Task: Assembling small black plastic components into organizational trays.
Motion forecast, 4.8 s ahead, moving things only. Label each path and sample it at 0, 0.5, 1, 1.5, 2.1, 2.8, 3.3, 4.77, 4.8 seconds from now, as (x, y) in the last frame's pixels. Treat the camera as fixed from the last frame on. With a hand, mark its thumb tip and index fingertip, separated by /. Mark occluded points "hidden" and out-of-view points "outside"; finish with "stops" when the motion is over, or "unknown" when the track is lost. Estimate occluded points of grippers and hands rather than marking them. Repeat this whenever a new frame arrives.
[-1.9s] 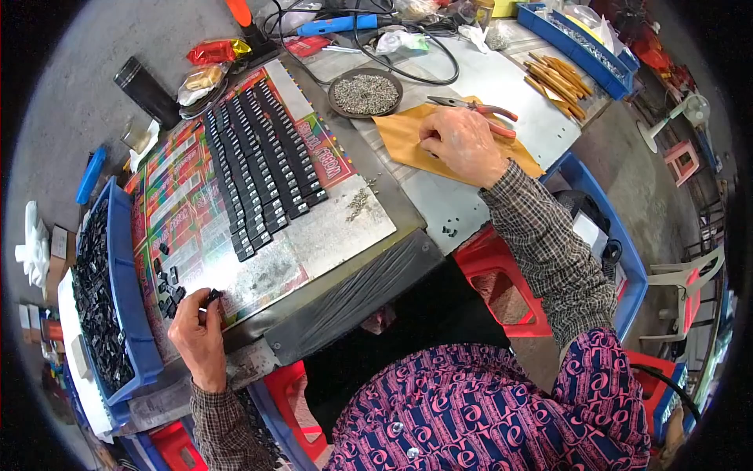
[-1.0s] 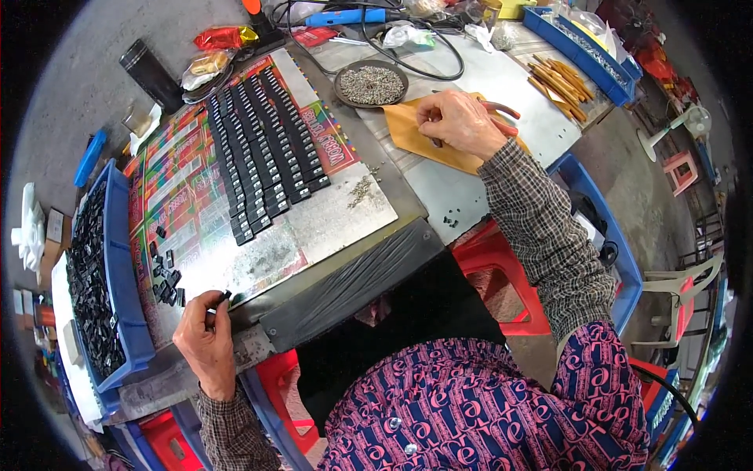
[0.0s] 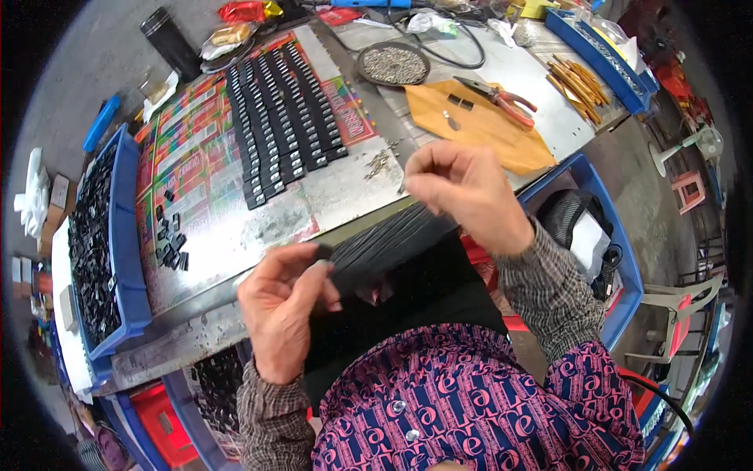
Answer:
small black plastic housing: (322, 252) (347, 258) (347, 261) (340, 256) (330, 258) (334, 260) (296, 244) (220, 84) (220, 84)
tiny silver metal clip: (404, 188) (351, 252) (350, 255) hidden hidden (337, 259) (305, 239) (223, 84) (223, 85)
left hand: (320, 265)/(318, 248) (345, 269)/(343, 253) (350, 273)/(347, 254) (343, 268)/(340, 251) (331, 264)/(331, 256) (333, 271)/(326, 261) (299, 259)/(292, 237) (215, 91)/(215, 83) (214, 92)/(215, 83)
right hand: (408, 185)/(405, 185) (357, 253)/(361, 251) (357, 256)/(358, 254) (357, 256)/(356, 248) (353, 267)/(344, 254) (352, 258)/(337, 248) (331, 241)/(325, 224) (355, 255)/(346, 234) (355, 255)/(346, 235)

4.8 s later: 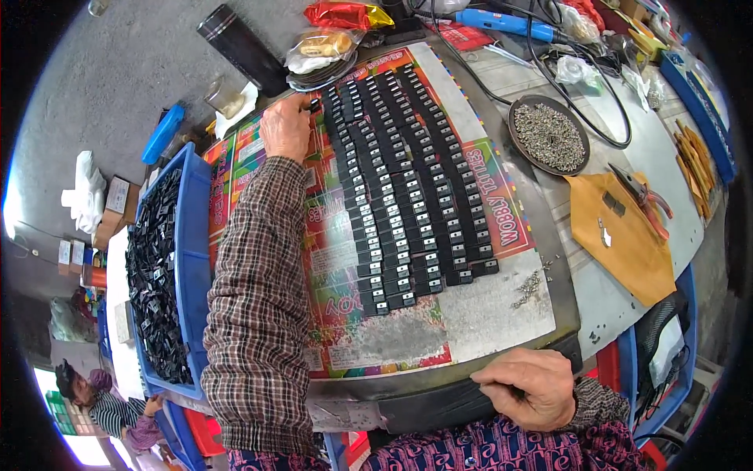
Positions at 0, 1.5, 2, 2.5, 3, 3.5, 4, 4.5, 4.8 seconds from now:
small black plastic housing: hidden hidden (333, 341) (369, 358) (385, 372) (403, 388) (471, 388) (479, 389) (478, 389)
tiny silver metal clip: hidden (588, 206) (588, 206) (588, 206) (589, 207) (589, 207) (541, 351) (484, 389) hidden
left hand: (305, 112)/(305, 101) (253, 287)/(248, 282) (320, 341)/(318, 332) (355, 360)/(353, 351) (371, 374)/(370, 366) (391, 388)/(391, 380) (463, 400)/(465, 383) (478, 406)/(478, 388) (477, 405)/(478, 386)
right hand: (481, 387)/(481, 375) (521, 343)/(517, 336) (609, 214)/(605, 205) (597, 206)/(598, 197) (595, 205)/(600, 198) (599, 205)/(601, 202) (547, 356)/(547, 348) (494, 395)/(497, 389) (492, 394)/(495, 388)

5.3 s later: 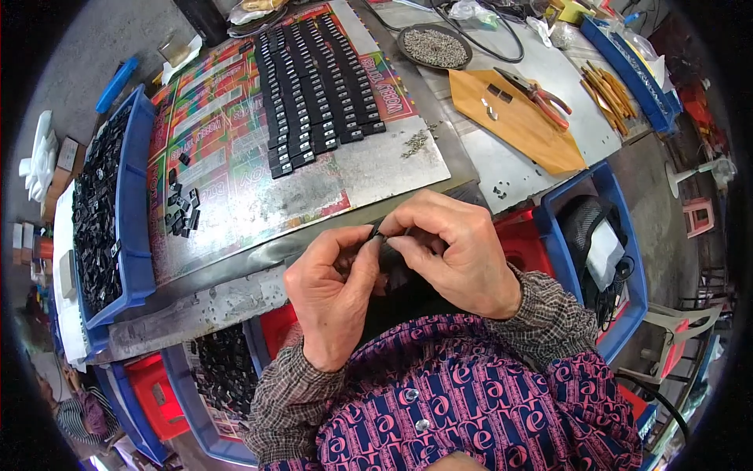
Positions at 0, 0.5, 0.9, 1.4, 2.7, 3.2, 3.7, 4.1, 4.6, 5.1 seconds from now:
small black plastic housing: (376, 233) (375, 235) (376, 234) (352, 219) (245, 54) stops
small black plastic housing: hidden hidden hidden hidden hidden hidden hidden (198, 188) (194, 196) (257, 223)
tiny silver metal clip: hidden hidden (378, 234) (357, 216) hidden hidden hidden hidden hidden hidden
left hand: (374, 244)/(373, 232) (367, 238)/(371, 234) (370, 242)/(365, 231) (343, 238)/(338, 208) (242, 61)/(242, 55) (220, 71)/(220, 65) (179, 195)/(177, 190) (198, 191)/(193, 184) (196, 198)/(193, 193) (253, 226)/(252, 220)
right hand: (400, 238)/(393, 227) (397, 236)/(386, 218) (392, 243)/(382, 223) (376, 225)/(365, 204) (387, 232)/(380, 211) (392, 229)/(384, 206) (393, 213)/(384, 201) (390, 211)/(383, 201) (448, 162)/(444, 151) (491, 101)/(488, 95)

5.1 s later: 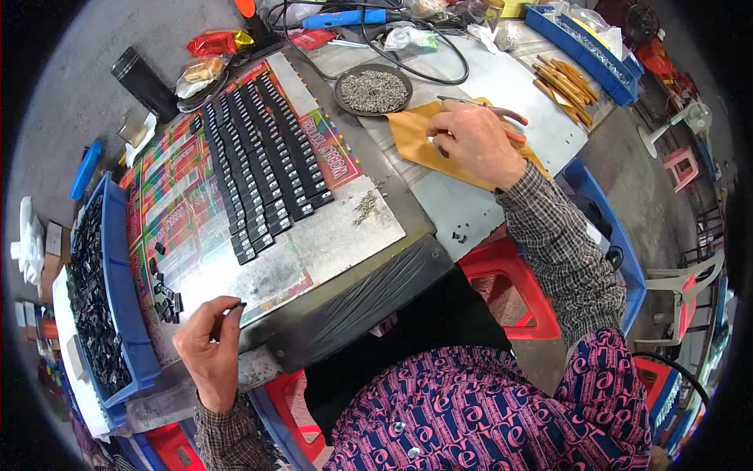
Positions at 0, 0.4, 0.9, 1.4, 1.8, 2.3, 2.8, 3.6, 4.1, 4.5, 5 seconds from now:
small black plastic housing: (237, 307) (271, 318) (284, 305) (292, 312) (337, 306) (345, 306) (348, 307) (337, 307) (338, 306) (328, 299) (207, 214)
tiny silver metal clip: (431, 139) (433, 138) (435, 137) (438, 136) (387, 258) (344, 311) hidden hidden (336, 312) (327, 298) (211, 210)
left hand: (233, 311)/(231, 306) (265, 323)/(264, 314) (289, 324)/(282, 309) (296, 323)/(284, 305) (337, 317)/(333, 302) (346, 322)/(343, 303) (351, 321)/(346, 304) (330, 313)/(332, 308) (331, 314)/(329, 306) (324, 318)/(314, 298) (213, 223)/(207, 211)
right hand: (440, 136)/(437, 129) (439, 136)/(436, 129) (438, 136)/(437, 129) (442, 136)/(446, 131) (397, 251)/(399, 244) (357, 305)/(360, 298) (361, 305)/(361, 299) (357, 309)/(346, 298) (353, 314)/(339, 296) (345, 305)/(333, 287) (344, 284)/(332, 264)

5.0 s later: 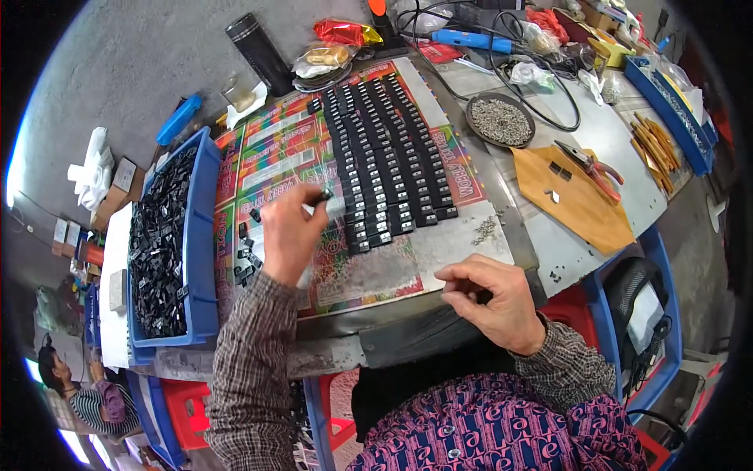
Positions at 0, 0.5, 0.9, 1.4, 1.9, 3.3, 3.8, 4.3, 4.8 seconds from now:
small black plastic housing: (320, 197) (314, 148) (311, 124) (312, 117) (318, 113) stops
tiny silver metal clip: (326, 194) (319, 148) hidden hidden hidden hidden hidden hidden hidden
left hand: (323, 207)/(319, 194) (315, 153)/(311, 145) (311, 128)/(308, 123) (305, 119)/(304, 112) (250, 225)/(249, 218) (273, 285)/(277, 273) (266, 291)/(275, 274) stops
right hand: (450, 297)/(445, 275) (445, 309)/(442, 285) (448, 316)/(446, 292) (449, 319)/(446, 296) (453, 301)/(448, 289) (454, 293)/(447, 284) (504, 271)/(500, 262) (553, 191)/(556, 188) (547, 183)/(554, 181)

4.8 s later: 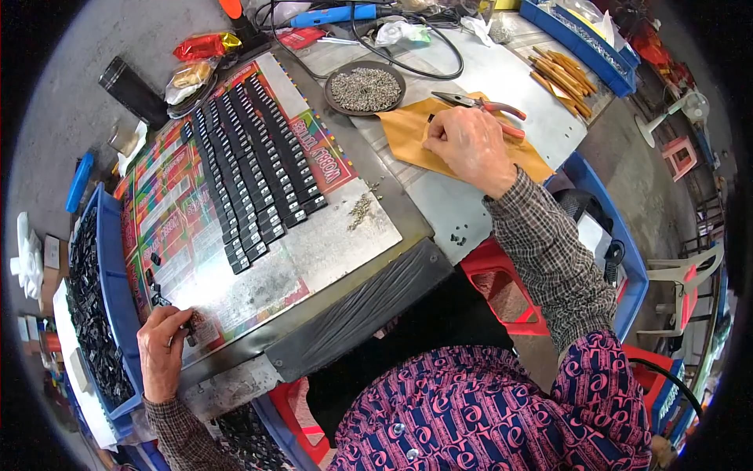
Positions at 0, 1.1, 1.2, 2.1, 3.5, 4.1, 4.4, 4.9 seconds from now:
small black plastic housing: (186, 323) (188, 316) (188, 315) (207, 327) (310, 323) (337, 326) (336, 326) (329, 323)
tiny silver metal clip: hidden hidden hidden (420, 140) (427, 143) (336, 323) (336, 321) hidden
left hand: (183, 338)/(185, 314) (180, 326)/(178, 315) (180, 326)/(177, 316) (202, 339)/(196, 322) (305, 339)/(303, 324) (338, 337)/(334, 324) (340, 337)/(336, 323) (333, 332)/(330, 321)
right hand: (430, 139)/(438, 135) (426, 135)/(431, 128) (425, 135)/(431, 128) (422, 129)/(429, 127) (423, 140)/(426, 138) (345, 320)/(349, 317) (344, 318)/(347, 313) (341, 317)/(340, 312)

